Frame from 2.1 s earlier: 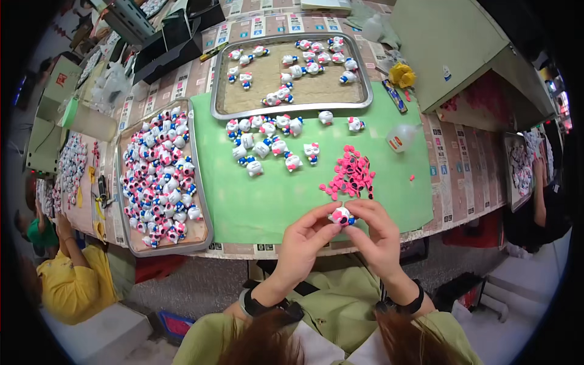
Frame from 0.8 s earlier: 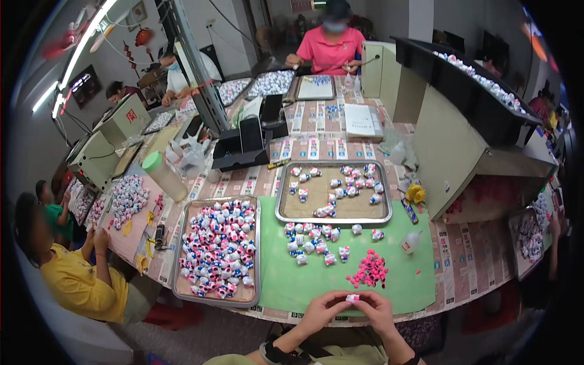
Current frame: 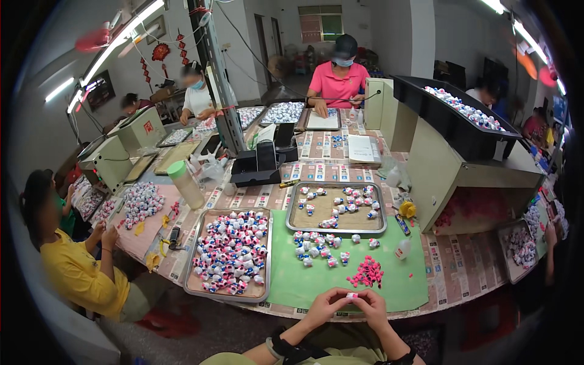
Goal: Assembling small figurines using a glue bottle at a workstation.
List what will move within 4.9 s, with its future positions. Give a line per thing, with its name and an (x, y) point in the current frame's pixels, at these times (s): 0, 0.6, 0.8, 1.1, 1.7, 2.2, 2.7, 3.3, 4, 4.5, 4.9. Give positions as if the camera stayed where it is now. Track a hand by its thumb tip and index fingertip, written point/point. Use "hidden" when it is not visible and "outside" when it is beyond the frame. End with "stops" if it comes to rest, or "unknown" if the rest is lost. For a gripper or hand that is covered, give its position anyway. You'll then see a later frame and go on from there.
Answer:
white cat figurine with pink bow: (352, 296) (350, 295) (351, 295) (351, 295) (355, 291) (356, 292) (358, 292) (367, 300) (355, 299) stops
right hand: (355, 298)/(354, 294) (354, 298)/(352, 293) (354, 297)/(352, 294) (355, 299)/(353, 295) (360, 294)/(357, 291) (361, 293)/(358, 290) (364, 294)/(361, 292) (373, 303)/(371, 300) (359, 302)/(357, 300) (355, 301)/(355, 299) (355, 298)/(354, 296)

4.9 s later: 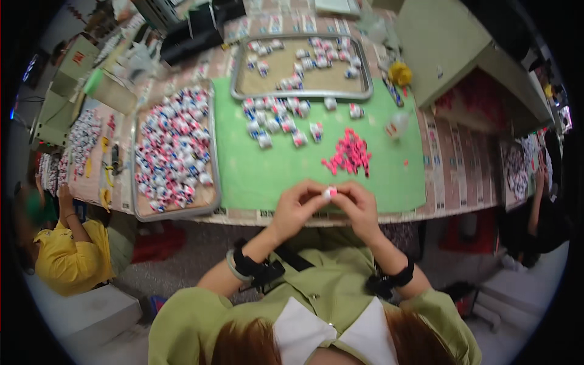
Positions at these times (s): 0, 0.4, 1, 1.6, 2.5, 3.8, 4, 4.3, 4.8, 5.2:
white cat figurine with pink bow: (356, 111) (356, 111) (356, 111) (356, 111) (333, 174) (318, 180) (318, 180) (315, 179) (319, 181) (315, 179)
translucent glue bottle: (396, 126) (396, 126) (396, 126) (396, 126) (395, 125) (364, 190) (364, 191) (363, 192) (370, 190) (376, 184)
left hand: (325, 195)/(328, 190) (326, 203)/(328, 191) (266, 150)/(261, 127) (303, 140)/(305, 120) (332, 180)/(336, 165) (322, 192)/(319, 170) (324, 195)/(320, 171) (321, 193)/(317, 170) (321, 195)/(318, 172) (318, 193)/(314, 170)
right hand: (334, 193)/(332, 190) (337, 202)/(336, 189) (336, 205)/(337, 186) (330, 203)/(330, 185) (387, 137)/(394, 120) (351, 219)/(379, 189) (350, 219)/(378, 190) (351, 220)/(378, 191) (355, 218)/(383, 191) (374, 202)/(396, 182)

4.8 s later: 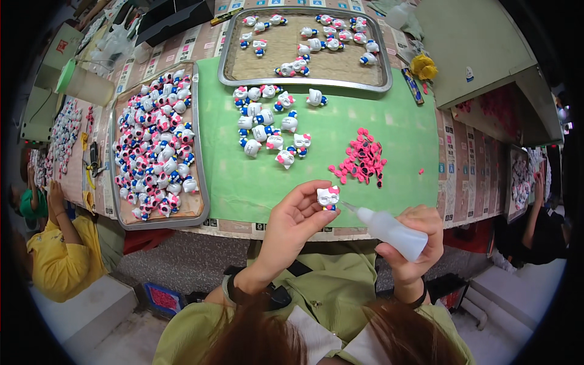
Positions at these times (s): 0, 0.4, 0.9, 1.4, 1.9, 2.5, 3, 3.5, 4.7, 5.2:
white cat figurine with pink bow: (328, 197) (323, 195) (308, 191) (306, 191) (310, 196) (324, 197) (333, 202) (333, 206) stops
translucent glue bottle: (396, 234) (404, 225) (420, 140) (414, 117) (411, 121) (411, 127) stops
tiny pink sunglasses: hidden hidden hidden hidden hidden hidden (355, 206) (337, 208) (340, 210) hidden
left hand: (330, 213)/(327, 184) (326, 211)/(322, 182) (313, 205)/(306, 179) (308, 204)/(303, 178) (312, 208)/(308, 183) (328, 210)/(325, 185) (334, 217)/(333, 188) (336, 220)/(335, 191) (331, 218)/(334, 194) (325, 207)/(337, 193)
right hand: (369, 249)/(404, 223) (392, 231)/(418, 209) (425, 140)/(432, 129) (424, 120)/(418, 112) (404, 129)/(416, 118) (390, 187)/(392, 182) (370, 212)/(367, 201) (352, 220)/(341, 207) (342, 220)/(345, 198) (335, 223)/(344, 200)

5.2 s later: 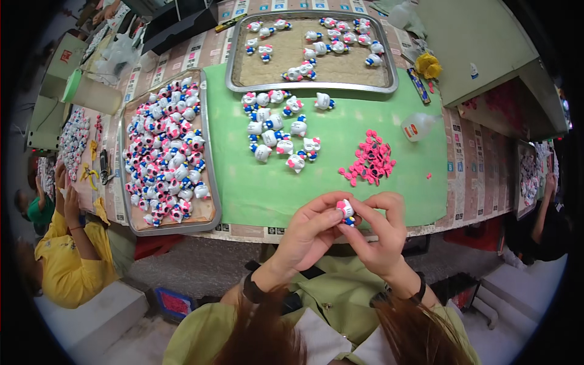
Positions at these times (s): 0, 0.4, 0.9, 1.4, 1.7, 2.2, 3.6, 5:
translucent glue bottle: (418, 127) (418, 127) (418, 127) (418, 127) (418, 127) (418, 127) (453, 126) (443, 110)
left hand: (336, 210)/(348, 195) (335, 209)/(349, 198) (335, 207)/(348, 195) (338, 215)/(341, 191) (342, 221)/(343, 194) (330, 212)/(328, 191) (407, 47)/(404, 48) (414, 58)/(415, 61)
right hand: (346, 225)/(355, 202) (343, 225)/(352, 204) (344, 222)/(352, 200) (356, 213)/(354, 194) (358, 212)/(355, 196) (352, 216)/(348, 196) (438, 123)/(432, 118) (432, 105)/(425, 101)

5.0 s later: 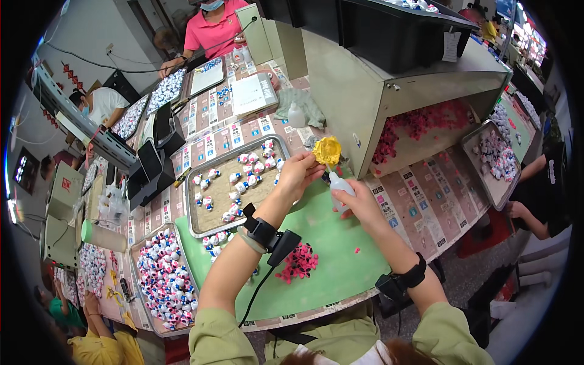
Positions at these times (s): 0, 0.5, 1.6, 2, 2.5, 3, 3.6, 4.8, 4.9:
translucent glue bottle: (341, 193) (342, 192) (338, 193) (338, 189) (342, 189) (340, 189) (344, 187) (326, 266) (323, 273)
left hand: (313, 155)/(317, 155) (322, 158)/(322, 154) (334, 151)/(329, 149) (328, 151)/(323, 150) (320, 152)/(319, 148) (320, 152)/(318, 149) (327, 152)/(317, 151) (239, 286)/(233, 278) (249, 285)/(239, 275)
right hand: (336, 192)/(335, 187) (338, 188)/(337, 184) (345, 181)/(340, 179) (341, 185)/(341, 180) (337, 185)/(337, 178) (335, 187)/(334, 181) (339, 184)/(338, 180) (334, 262)/(335, 246) (332, 268)/(333, 251)

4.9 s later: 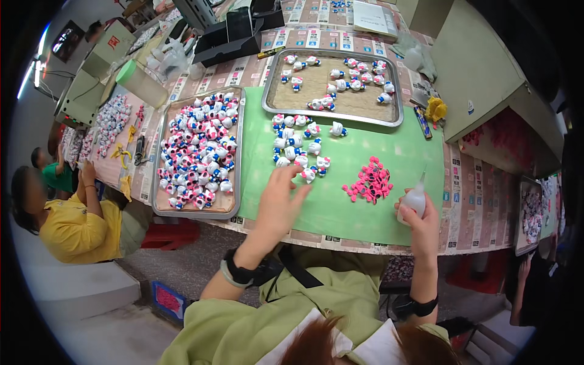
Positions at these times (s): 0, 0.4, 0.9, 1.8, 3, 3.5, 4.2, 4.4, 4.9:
white cat figurine with pink bow: (308, 174) (312, 196) (327, 204) hidden (337, 206) (335, 206) (329, 203) (329, 203) (315, 199)
translucent glue bottle: (412, 203) (384, 210) (389, 223) (391, 231) (395, 234) (393, 234) (404, 209) (400, 219) (424, 155)
left hand: (307, 186)/(302, 170) (313, 207)/(315, 187) (328, 210)/(334, 189) unknown
right hand: (403, 206)/(407, 192) (374, 216)/(381, 194) (381, 233)/(396, 214) (372, 245)/(402, 222) (375, 246)/(405, 224) (372, 247)/(403, 225) (404, 214)/(410, 194) (397, 225)/(411, 209) (418, 157)/(428, 147)

